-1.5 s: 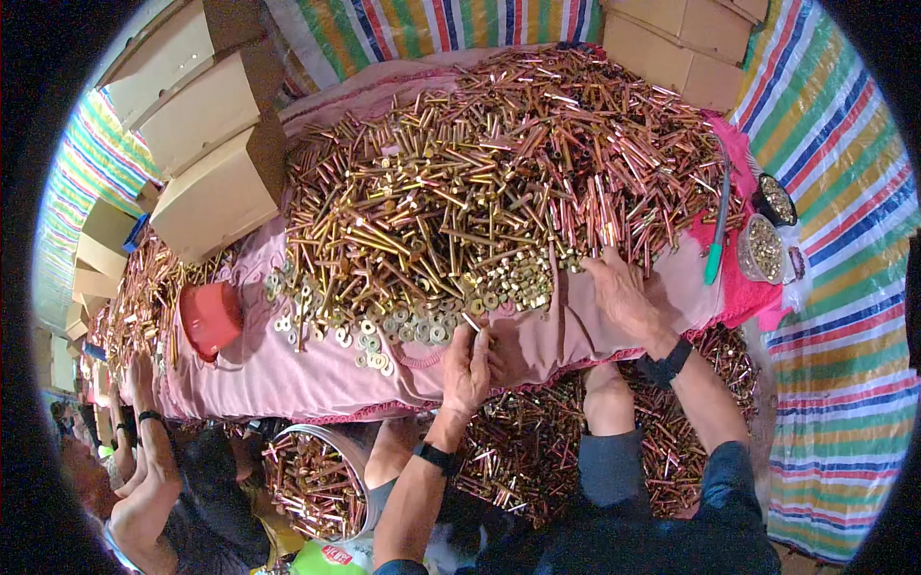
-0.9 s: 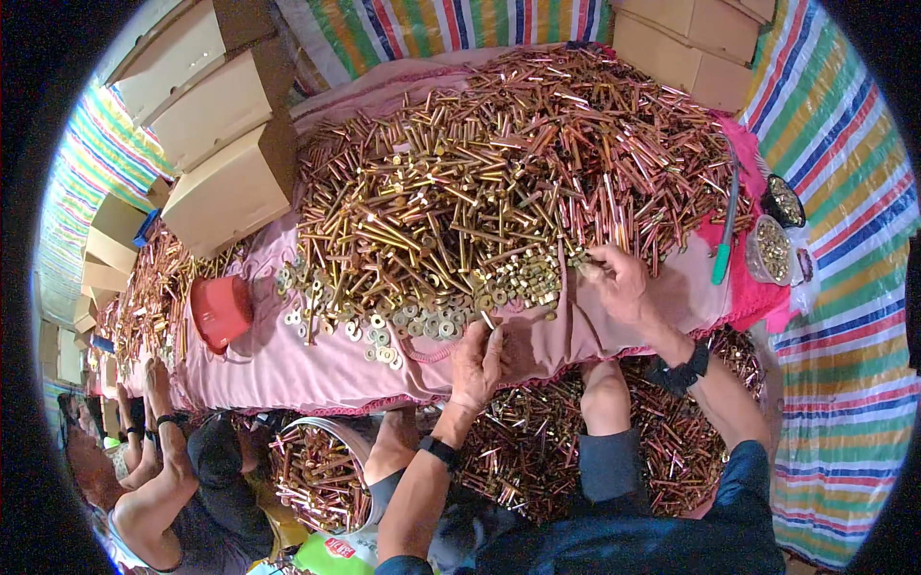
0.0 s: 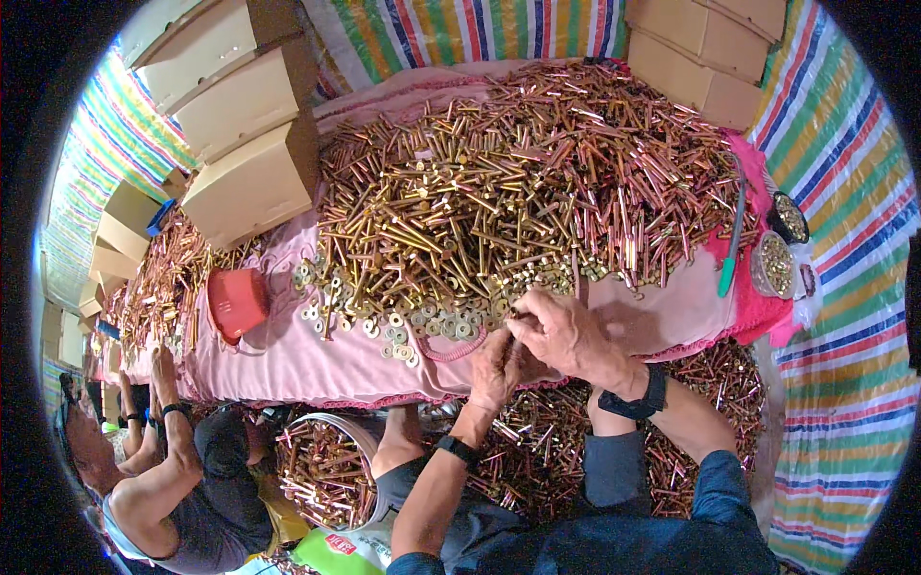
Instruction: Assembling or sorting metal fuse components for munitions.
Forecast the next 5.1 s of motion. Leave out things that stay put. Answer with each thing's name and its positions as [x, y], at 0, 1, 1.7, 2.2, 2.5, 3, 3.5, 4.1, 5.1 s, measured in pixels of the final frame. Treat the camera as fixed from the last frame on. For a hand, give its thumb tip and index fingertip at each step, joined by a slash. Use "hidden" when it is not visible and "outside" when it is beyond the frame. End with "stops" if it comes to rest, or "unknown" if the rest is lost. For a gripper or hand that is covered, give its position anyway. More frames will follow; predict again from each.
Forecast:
small brass hex nut: hidden hidden [544, 317] [519, 320] [518, 317] [522, 317] [522, 318] hidden hidden
right hand: [514, 325]/[523, 311] [539, 335]/[541, 313] [547, 333]/[547, 328] [530, 324]/[526, 315] [532, 321]/[523, 311] [531, 316]/[522, 307] [530, 319]/[518, 312] [529, 316]/[531, 308] [538, 324]/[540, 314]

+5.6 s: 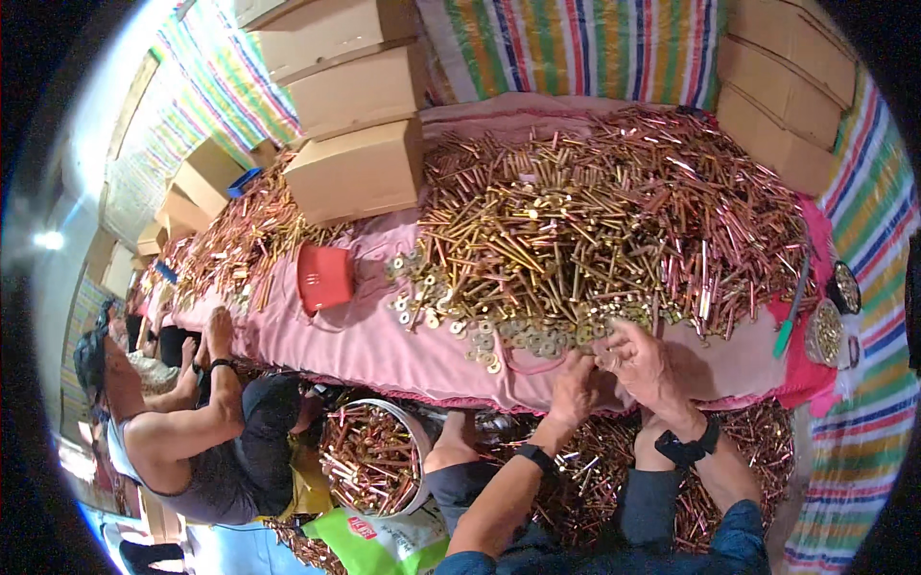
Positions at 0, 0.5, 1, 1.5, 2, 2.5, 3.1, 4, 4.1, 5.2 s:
brass-coloured bolt: [597, 356] [591, 370] [596, 402] hidden hidden hidden hidden hidden hidden hidden
brass-coloured bolt: hidden hidden [591, 300] [592, 354] [561, 362] [582, 357] [585, 360] [592, 352] [591, 353] [580, 361]
copper-coloured metal sleeve: hidden hidden hidden hidden hidden hidden [679, 298] [609, 341] [606, 343] hidden
left hand: [597, 382]/[600, 359] [600, 381]/[597, 368] [588, 395]/[603, 383] [590, 370]/[587, 359] [573, 365]/[571, 357] [588, 366]/[589, 360] [597, 361]/[592, 350] [599, 365]/[599, 355] [598, 365]/[598, 354] [589, 365]/[585, 351]
right hand: [599, 355]/[608, 351] [597, 373]/[607, 356] [599, 302]/[600, 298] [609, 342]/[613, 338] [590, 355]/[595, 351] [600, 342]/[599, 352] [677, 297]/[680, 303] [623, 324]/[623, 322] [620, 325]/[620, 322] [591, 356]/[595, 348]

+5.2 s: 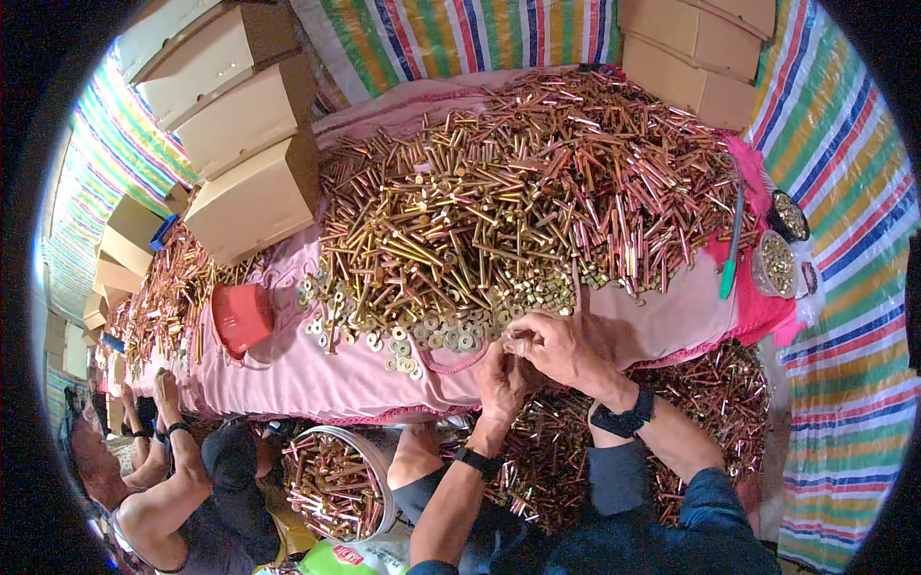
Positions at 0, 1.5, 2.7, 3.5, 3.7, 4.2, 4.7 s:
brass-coloured bolt: [509, 345] [514, 336] [520, 332] [520, 332] [531, 330] [524, 340] [529, 361]
left hand: [521, 347]/[514, 332] [524, 342]/[518, 339] [524, 355]/[527, 337] [529, 352]/[525, 327] [533, 348]/[529, 326] [526, 351]/[529, 335] [544, 362]/[541, 352]

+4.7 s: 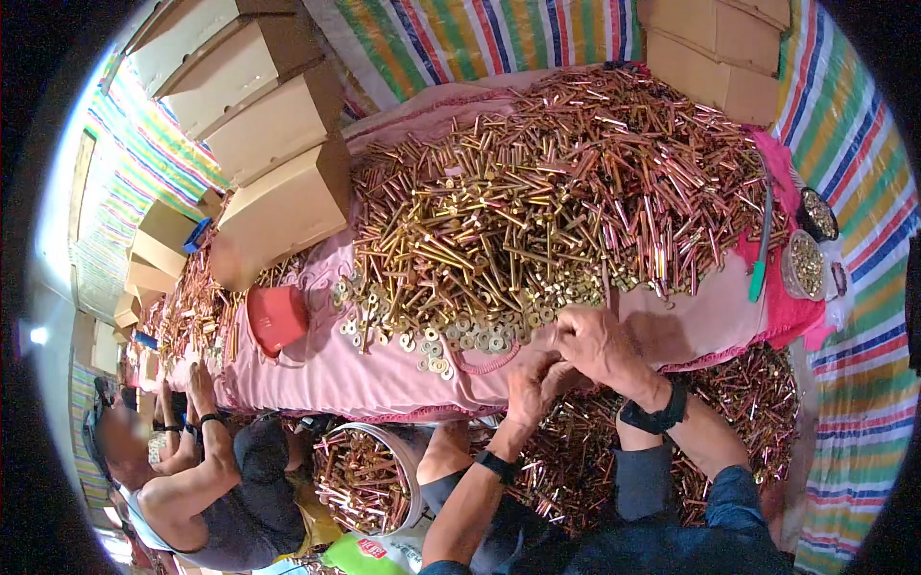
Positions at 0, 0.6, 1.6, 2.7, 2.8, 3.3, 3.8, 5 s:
brass-coloured bolt: hidden [504, 297] [523, 356] [515, 350] [527, 345] [545, 339] [541, 347] [542, 336]
copper-coloured metal sleeve: hidden hidden hidden hidden hidden hidden [620, 255] [537, 315]
flat metal washer: hidden hidden hidden [542, 326] [550, 321] [547, 332] [542, 348] hidden
left hand: [569, 365]/[566, 355] [568, 369]/[564, 361] [523, 362]/[519, 344] [529, 352]/[530, 353] [541, 347]/[541, 351] [555, 347]/[551, 339] [551, 349]/[538, 326] [562, 353]/[555, 333]
right hand: [548, 333]/[563, 332] [508, 304]/[520, 309] [531, 360]/[530, 348] [547, 327]/[554, 324] [553, 323]/[557, 318] [551, 326]/[550, 326] [613, 254]/[625, 263] [539, 330]/[536, 315]

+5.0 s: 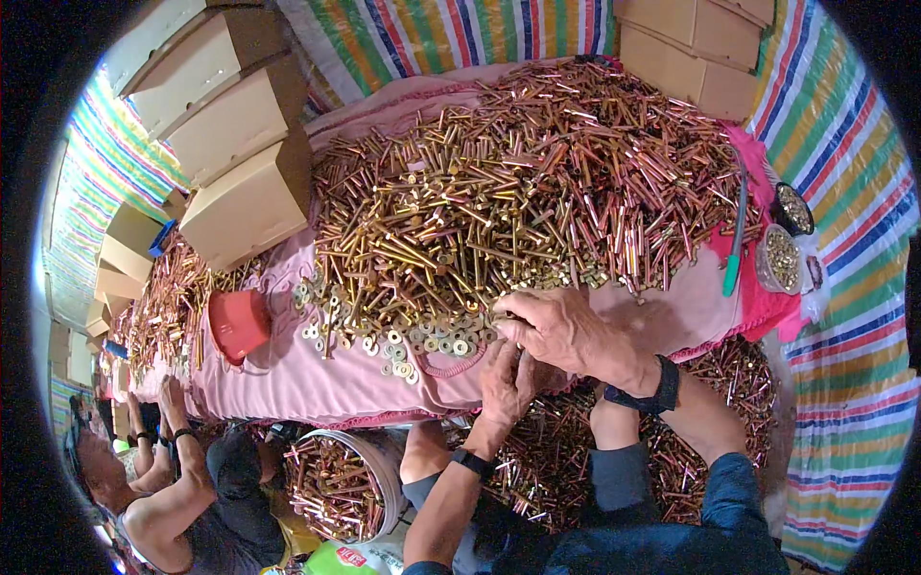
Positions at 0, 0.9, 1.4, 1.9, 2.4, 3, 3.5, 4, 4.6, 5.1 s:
brass-coloured bolt: [509, 336] [505, 342] [517, 341] [509, 342] [509, 342] [510, 345] [511, 343] [511, 345] [512, 344] [523, 353]
copper-coloured metal sleeve: [504, 316] [505, 342] hidden hidden hidden hidden hidden hidden hidden hidden
small brass hex nut: hidden [543, 309] [523, 325] [510, 338] hidden hidden hidden hidden hidden hidden
left hand: [531, 353]/[523, 333] [516, 344]/[513, 339] [521, 353]/[520, 331] [518, 363]/[501, 326] [515, 367]/[517, 343] [520, 358]/[520, 339] [522, 357]/[520, 334] [517, 358]/[512, 330] [520, 359]/[524, 337] [535, 357]/[529, 345]
right hand: [506, 332]/[503, 316] [547, 333]/[540, 320] [534, 327]/[523, 317] [516, 346]/[512, 332] [514, 348]/[512, 336] [513, 347]/[520, 333] [514, 343]/[519, 334] [511, 349]/[518, 333] [507, 351]/[523, 337] [525, 318]/[540, 316]

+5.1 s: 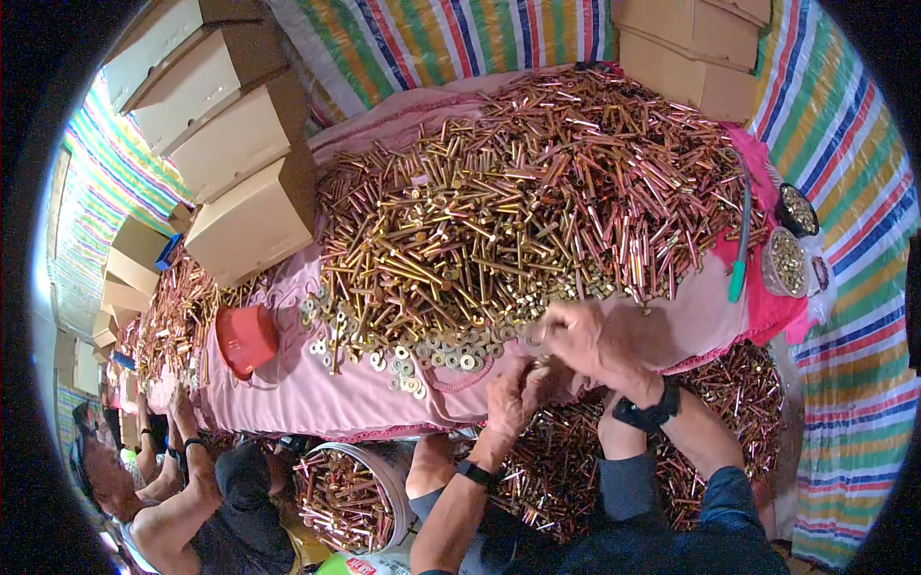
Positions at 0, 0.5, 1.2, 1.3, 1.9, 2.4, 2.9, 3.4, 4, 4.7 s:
brass-coloured bolt: hidden [532, 290] [511, 352] [505, 355] [515, 355] [513, 355] [514, 349] [518, 348] [515, 346] [512, 358]
copper-coloured metal sleeve: hidden hidden hidden hidden hidden hidden [570, 237] [523, 337] [520, 332] hidden
flat metal washer: hidden hidden [534, 336] [540, 331] [516, 352] [513, 357] hidden hidden hidden hidden
left hand: [542, 370]/[535, 358] [519, 354]/[523, 346] [523, 357]/[519, 354] [517, 362]/[514, 360] [524, 363]/[517, 352] [524, 363]/[517, 349] [524, 358]/[525, 348] [526, 357]/[521, 340] [527, 357]/[523, 339] [528, 365]/[521, 349]
right hand: [530, 333]/[545, 330] [532, 294]/[545, 293] [540, 340]/[536, 331] [539, 331]/[538, 338] [570, 278]/[571, 281] [570, 244]/[583, 240] [563, 249]/[581, 251] [526, 327]/[527, 317] [526, 322]/[527, 278] [524, 362]/[514, 347]

